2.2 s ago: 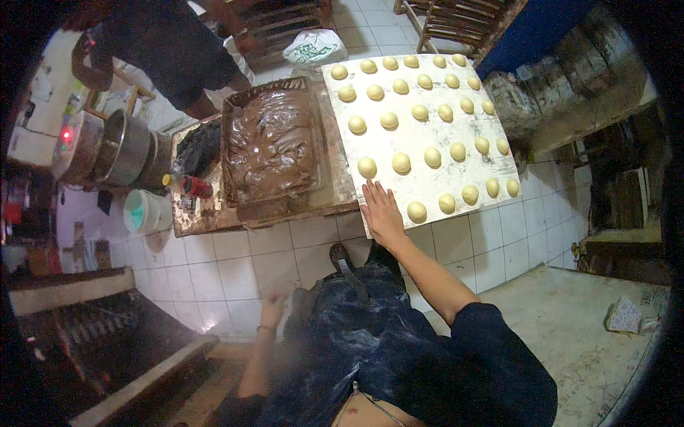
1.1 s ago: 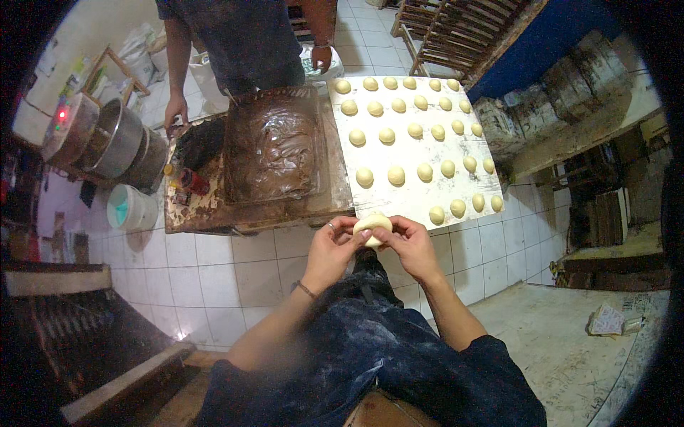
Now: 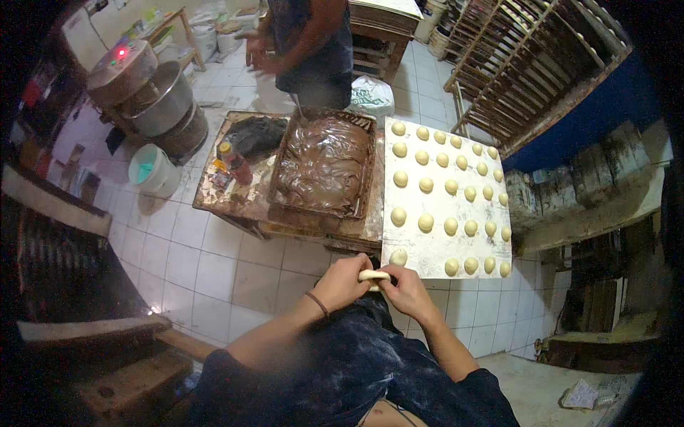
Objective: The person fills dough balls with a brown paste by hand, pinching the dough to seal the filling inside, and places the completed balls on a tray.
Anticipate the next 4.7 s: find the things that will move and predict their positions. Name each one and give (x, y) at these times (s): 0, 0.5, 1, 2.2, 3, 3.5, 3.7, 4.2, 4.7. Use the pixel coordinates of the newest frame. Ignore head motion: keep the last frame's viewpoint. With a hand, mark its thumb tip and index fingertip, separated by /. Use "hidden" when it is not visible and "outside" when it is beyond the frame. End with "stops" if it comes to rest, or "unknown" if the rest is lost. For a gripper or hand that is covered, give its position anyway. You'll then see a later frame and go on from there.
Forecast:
pale dough ball: (374, 278) (371, 281) (347, 276) (320, 259) (341, 222) (334, 242) (321, 243) (335, 254) (364, 248)
metal spoon: hidden hidden (350, 225) (359, 198) (376, 197) (360, 242) (367, 206) stops
left hand: (370, 277)/(370, 265) (369, 287)/(373, 264) (357, 277)/(361, 268) (323, 254)/(318, 248) (321, 199)/(347, 209) (315, 218)/(343, 233) (304, 222)/(330, 231) (321, 237)/(342, 233) (345, 256)/(348, 229)
right hand: (382, 278)/(379, 274) (377, 285)/(373, 276) (355, 241)/(357, 234) (367, 191)/(371, 192) (397, 198)/(388, 202) (393, 241)/(384, 235) (377, 211)/(375, 206) (355, 267)/(347, 242) (382, 255)/(380, 245)

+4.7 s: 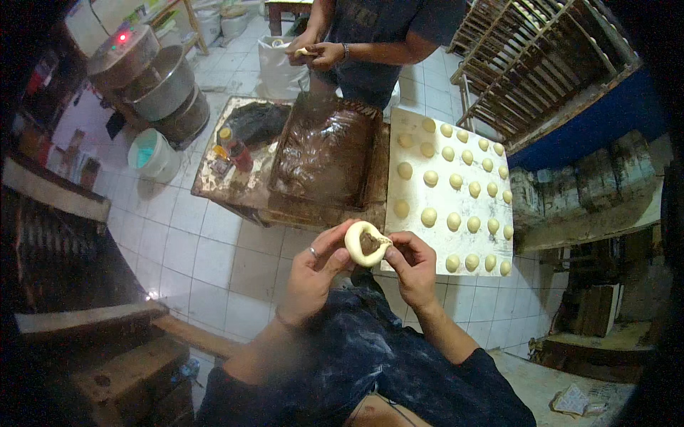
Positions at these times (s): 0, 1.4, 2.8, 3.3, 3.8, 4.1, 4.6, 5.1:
pale dough ball: (367, 243) (363, 262) (364, 271) (362, 276) (351, 275) (353, 275) (350, 285) (355, 281)
left hand: (347, 252)/(351, 223) (335, 259)/(333, 253) (357, 275)/(357, 262) (365, 294)/(358, 259) (370, 286)/(365, 263) (370, 286)/(367, 254) (367, 304)/(369, 278) (375, 298)/(370, 273)
right hand: (385, 251)/(383, 241) (396, 270)/(392, 261) (374, 287)/(373, 265) (379, 290)/(373, 276) (363, 285)/(360, 267) (367, 283)/(365, 265) (367, 296)/(361, 281) (371, 294)/(363, 281)

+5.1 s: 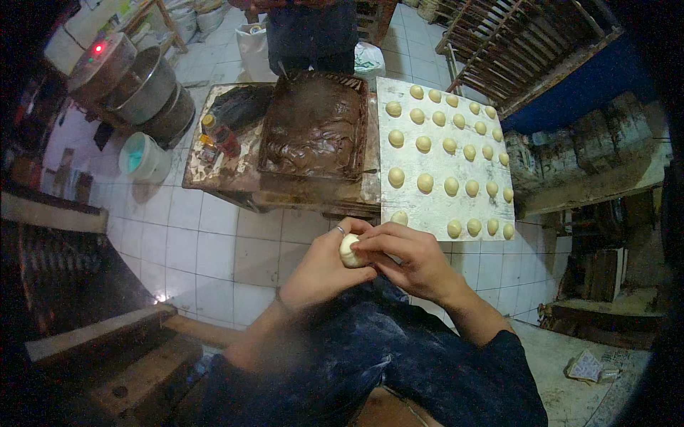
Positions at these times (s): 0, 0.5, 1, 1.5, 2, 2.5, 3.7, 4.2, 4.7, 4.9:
pale dough ball: (353, 251) (360, 255) (362, 260) (353, 241) (372, 260) (377, 259) (358, 235) (368, 238) (367, 236) (370, 223)
left hand: (375, 267)/(368, 241) (378, 270)/(374, 243) (380, 280)/(377, 253) (380, 240)/(382, 236) (406, 270)/(409, 254) (410, 297)/(425, 224) (337, 209)/(354, 221) (354, 206)/(368, 221) (352, 209)/(368, 215) (353, 209)/(370, 201)
right hand: (371, 263)/(361, 249) (379, 268)/(369, 253) (380, 272)/(369, 257) (398, 248)/(401, 227) (387, 264)/(383, 231) (392, 258)/(378, 232) (372, 240)/(374, 216) (377, 238)/(381, 223) (369, 243)/(375, 231) (376, 237)/(376, 224)

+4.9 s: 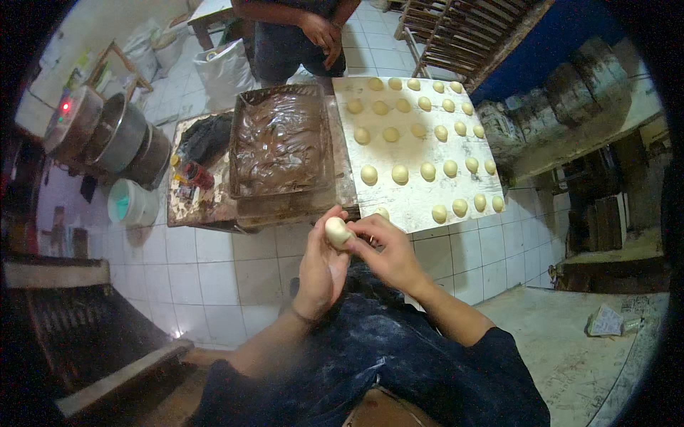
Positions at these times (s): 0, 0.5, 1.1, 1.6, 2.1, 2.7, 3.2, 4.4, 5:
pale dough ball: (339, 232) (381, 249) (399, 226) (409, 212) stops
pale dough ball: (439, 213) (439, 213) (439, 213) (439, 213) (439, 213) (416, 219) (363, 241) (339, 261) (314, 252)
left hand: (321, 221)/(339, 208) (369, 257)/(353, 235) (271, 301)/(272, 301) (273, 289)/(272, 288) (272, 294)/(270, 292) (349, 247)/(348, 237) (359, 245)/(357, 238) (346, 264)/(347, 253) (321, 248)/(321, 242)
right hand: (350, 243)/(349, 230) (378, 260)/(375, 238) (397, 206)/(404, 191) (369, 225)/(372, 206) (368, 221)/(370, 202) (425, 215)/(414, 210) (367, 239)/(364, 234) (339, 247)/(339, 239) (340, 162)/(335, 163)

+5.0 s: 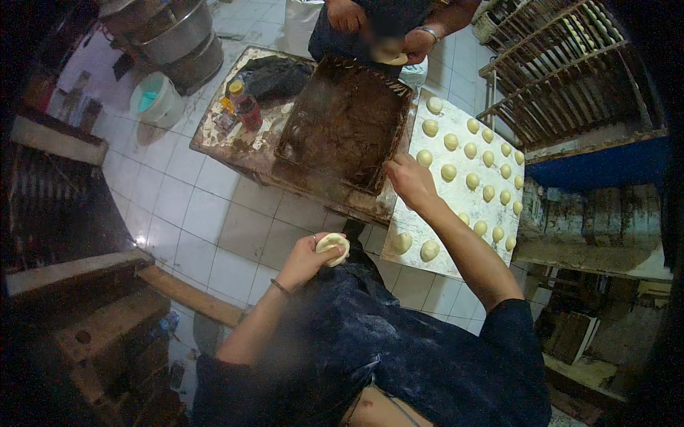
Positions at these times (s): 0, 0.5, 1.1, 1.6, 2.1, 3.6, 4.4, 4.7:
pale dough ball: (332, 249) (330, 228) (355, 204) (320, 208) (338, 219) (377, 264) (367, 285) (356, 283)
metal spoon: hidden (374, 178) (376, 198) (391, 184) stops
left hand: (343, 250)/(343, 242) (331, 222)/(332, 216) (334, 171)/(366, 192) (305, 182)/(329, 196) (319, 197)/(346, 197) (361, 267)/(358, 258) (369, 308)/(374, 273) (371, 297)/(373, 273)
right hand: (397, 175)/(392, 173) (388, 175)/(386, 178) (396, 201)/(390, 197) (403, 189)/(402, 183) (355, 240)/(352, 207) (398, 269)/(399, 260) (384, 300)/(383, 287) (369, 303)/(368, 289)

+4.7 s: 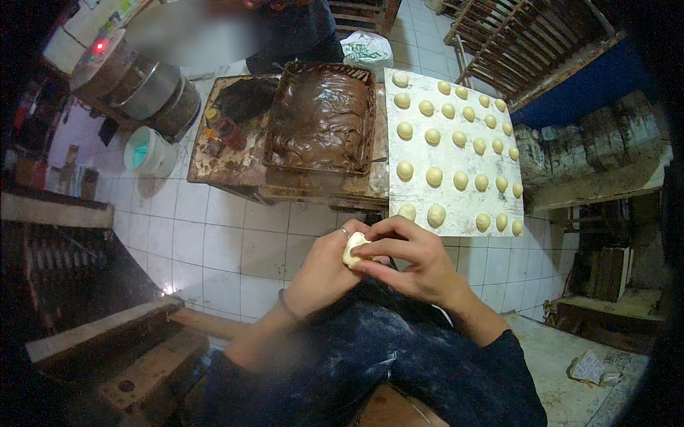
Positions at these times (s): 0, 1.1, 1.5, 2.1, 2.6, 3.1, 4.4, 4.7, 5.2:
pale dough ball: (356, 251) (364, 248) (366, 252) (366, 248) (363, 225) (361, 232) (384, 226) (405, 245) hidden
left hand: (375, 262)/(371, 239) (383, 270)/(380, 231) (386, 271)/(380, 230) (387, 257)/(383, 234) (342, 185)/(366, 223) (363, 214)/(392, 219) (377, 219)/(382, 208) (395, 241)/(390, 224) (299, 241)/(300, 242)
right hand: (370, 264)/(363, 250) (378, 258)/(365, 243) (379, 256)/(367, 240) (379, 257)/(372, 244) (362, 245)/(378, 206) (373, 246)/(377, 213) (388, 238)/(385, 213) (401, 253)/(405, 229) (459, 200)/(470, 192)

